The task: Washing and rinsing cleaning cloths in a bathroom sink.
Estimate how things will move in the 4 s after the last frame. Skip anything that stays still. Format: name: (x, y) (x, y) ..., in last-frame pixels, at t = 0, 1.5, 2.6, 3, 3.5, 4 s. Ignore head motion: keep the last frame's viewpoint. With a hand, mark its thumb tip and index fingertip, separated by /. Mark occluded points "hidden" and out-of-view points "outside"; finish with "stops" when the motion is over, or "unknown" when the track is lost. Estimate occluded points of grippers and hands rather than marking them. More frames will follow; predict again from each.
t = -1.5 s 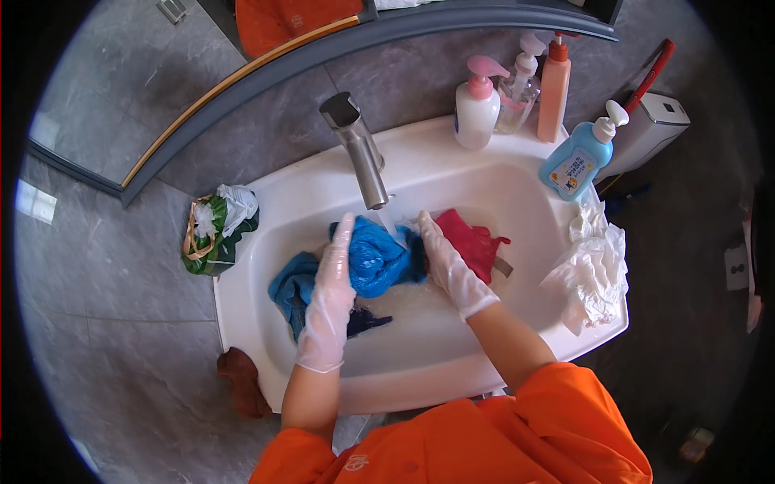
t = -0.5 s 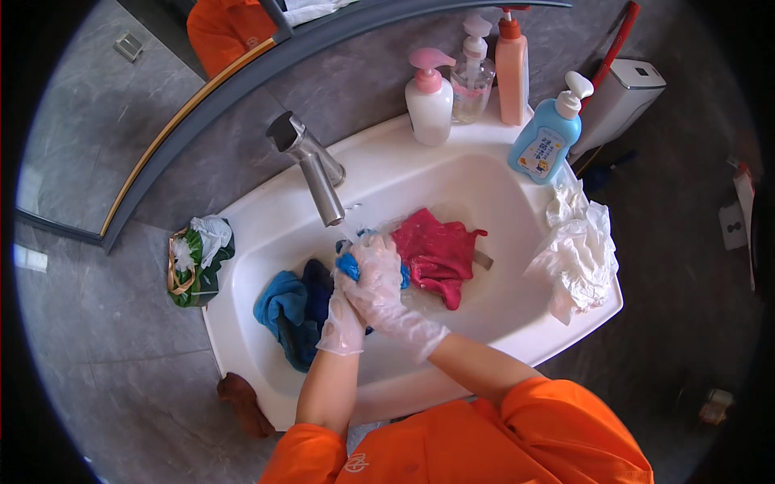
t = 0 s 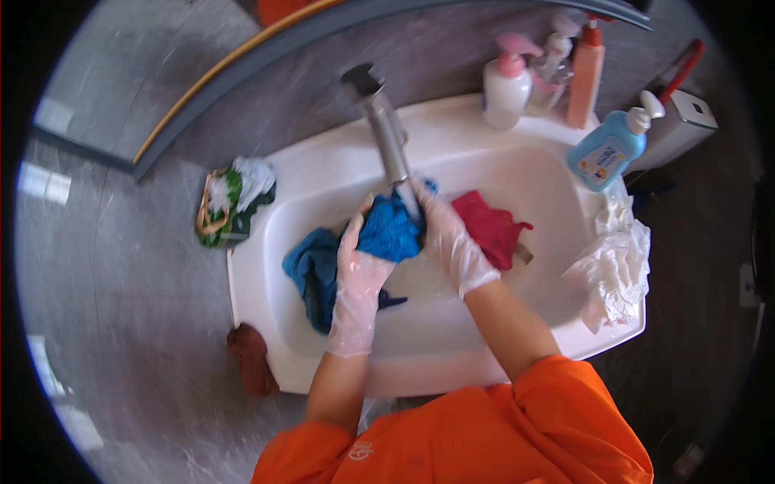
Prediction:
bright blue cloth: (392, 226) (412, 220) (403, 221) (414, 230) (415, 229) (390, 229)
left hand: (354, 216)/(386, 201) (382, 210)/(407, 212) (372, 205)/(380, 211) (366, 193)/(375, 212) (365, 213)/(382, 198) (365, 202)/(366, 194)
right hand: (420, 175)/(403, 187) (396, 180)/(406, 175) (437, 170)/(435, 183) (480, 197)/(451, 211) (423, 195)/(415, 186) (412, 196)/(387, 220)

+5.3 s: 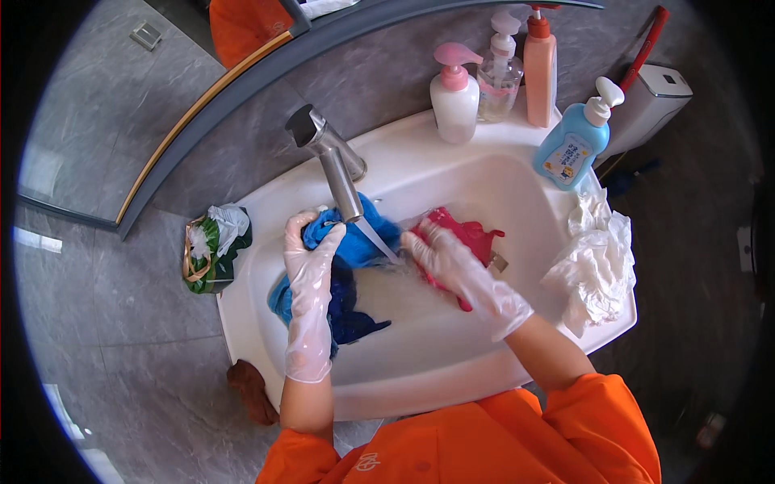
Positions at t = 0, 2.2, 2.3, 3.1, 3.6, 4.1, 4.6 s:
bright blue cloth: (356, 236) (377, 281) (379, 283) (287, 188) stops
pink-red cloth: (460, 246) (460, 246) (460, 246) (424, 252) (394, 291) (376, 276) (425, 282)
left hand: (344, 228)/(321, 214) (389, 282)/(377, 301) (390, 281)/(378, 299) (339, 192)/(312, 150) (405, 271)/(384, 255) (356, 280)/(362, 273) (436, 309)/(403, 261)
right hand: (403, 240)/(423, 232) (348, 317)/(333, 311) (342, 323)/(331, 314) (431, 270)/(435, 229) (432, 282)/(431, 243) (466, 230)/(473, 227) (462, 243)/(485, 198)

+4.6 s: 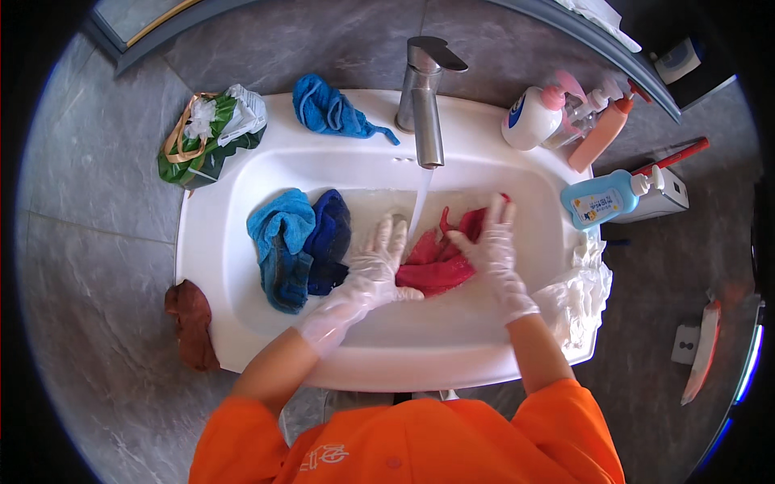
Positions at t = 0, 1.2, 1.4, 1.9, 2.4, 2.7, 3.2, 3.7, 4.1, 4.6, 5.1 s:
pink-red cloth: (443, 258) (450, 251) (429, 273) (420, 273) (432, 263) (429, 256) (448, 264) (437, 263) (430, 256) (436, 243) (463, 236)
left hand: (416, 289)/(399, 230) (420, 301)/(407, 242) (426, 306)/(412, 242) (417, 273)/(412, 254) (398, 231)/(403, 227) (415, 247)/(412, 207) (446, 291)/(446, 283) (442, 296)/(429, 259) (406, 234)/(413, 208) (421, 250)/(420, 237) (453, 255)/(444, 225)
right hand: (458, 235)/(494, 204) (486, 213)/(486, 207) (450, 227)/(466, 216) (418, 242)/(426, 234) (468, 248)/(484, 227) (454, 233)/(477, 195) (411, 258)/(420, 248) (417, 248)/(423, 243) (454, 227)/(461, 229) (460, 244)/(455, 242) (501, 215)/(497, 223)

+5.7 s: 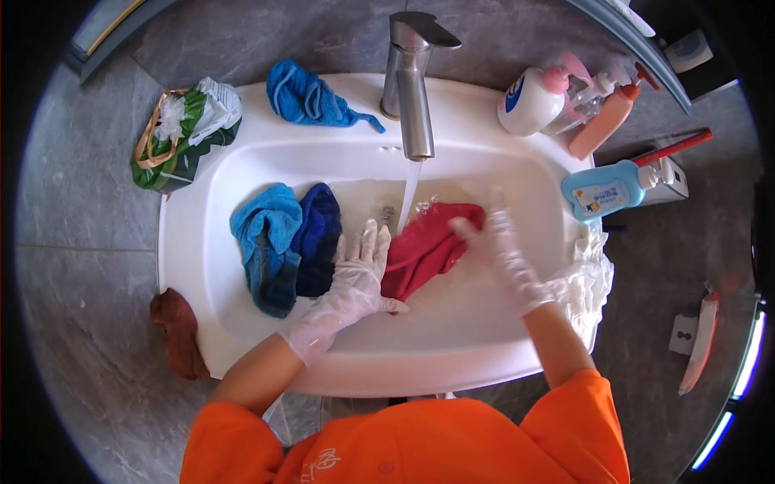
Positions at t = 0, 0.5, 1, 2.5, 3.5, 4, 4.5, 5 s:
pink-red cloth: (427, 247) (390, 244) (389, 244) (402, 249) (431, 240) (416, 245) (421, 250) (417, 261)
left hand: (406, 306)/(383, 242) (406, 272)/(374, 243) (407, 274)/(380, 245) (392, 246)/(412, 252) (377, 302)/(376, 269) (371, 277)/(369, 259) (419, 290)/(392, 227) (415, 273)/(396, 239)
right hand: (461, 215)/(482, 196) (370, 241)/(379, 230) (381, 233)/(389, 225) (392, 223)/(399, 224) (510, 218)/(515, 208) (454, 225)/(461, 221) (415, 221)/(429, 184) (398, 230)/(411, 225)

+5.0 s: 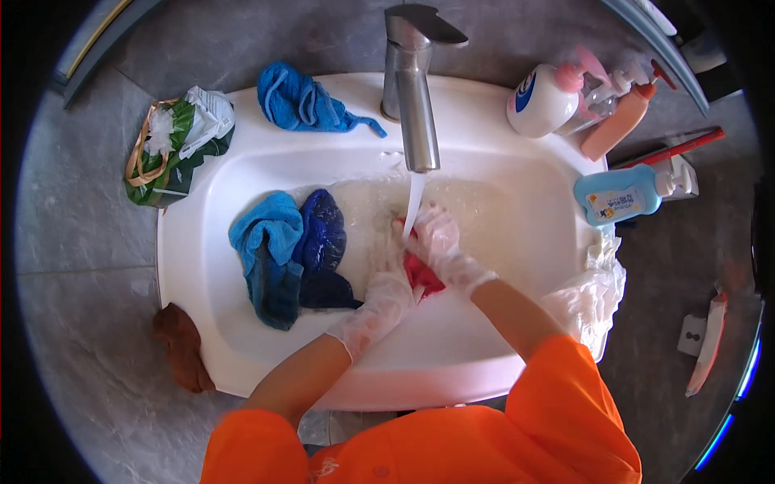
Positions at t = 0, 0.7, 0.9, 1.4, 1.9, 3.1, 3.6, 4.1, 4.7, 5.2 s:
pink-red cloth: (420, 266) (440, 242) (417, 256) (393, 257) (397, 254) (397, 226) (420, 232) (388, 232) (405, 220) (383, 251)
left hand: (419, 278)/(398, 243) (411, 316)/(391, 247) (402, 315)/(390, 240) (406, 288)/(397, 271) (398, 282)/(380, 261) (327, 182)/(308, 173) (400, 216)/(408, 206) (310, 175)/(365, 185) (370, 177)/(366, 175) (350, 217)/(365, 242)
right hand: (399, 235)/(413, 230) (485, 183)/(484, 169) (442, 224)/(462, 188) (372, 239)/(383, 233) (387, 206)/(403, 200) (416, 199)/(417, 181) (427, 208)/(410, 237) (386, 198)/(369, 196) (407, 187)/(377, 195) (325, 306)/(316, 289)

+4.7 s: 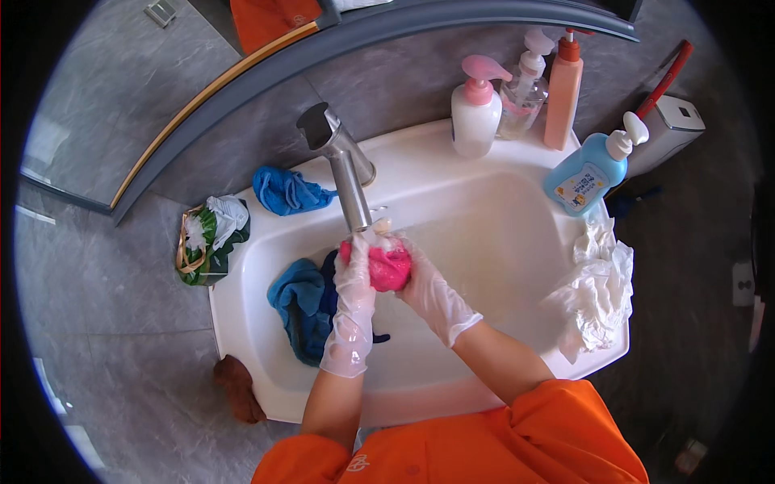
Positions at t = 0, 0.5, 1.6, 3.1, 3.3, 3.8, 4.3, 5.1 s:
pink-red cloth: (383, 264) (349, 292) (325, 293) (277, 188) stops
navy blue cloth: (331, 278) (331, 278) (331, 278) (419, 269) (403, 292) (426, 298) (405, 299) (403, 283)
left hand: (360, 234)/(362, 232) (352, 268)/(366, 286) (316, 254)/(327, 283) (409, 307)/(392, 270) (418, 328)/(411, 316) (409, 334)/(396, 316) (433, 320)/(428, 305) (384, 260)/(407, 260)
right hand: (400, 233)/(380, 244) (337, 339)/(327, 326) (328, 342)/(305, 337) (437, 285)/(436, 249) (403, 310)/(404, 290) (430, 253)/(434, 236) (384, 302)/(392, 296) (397, 288)/(408, 267)

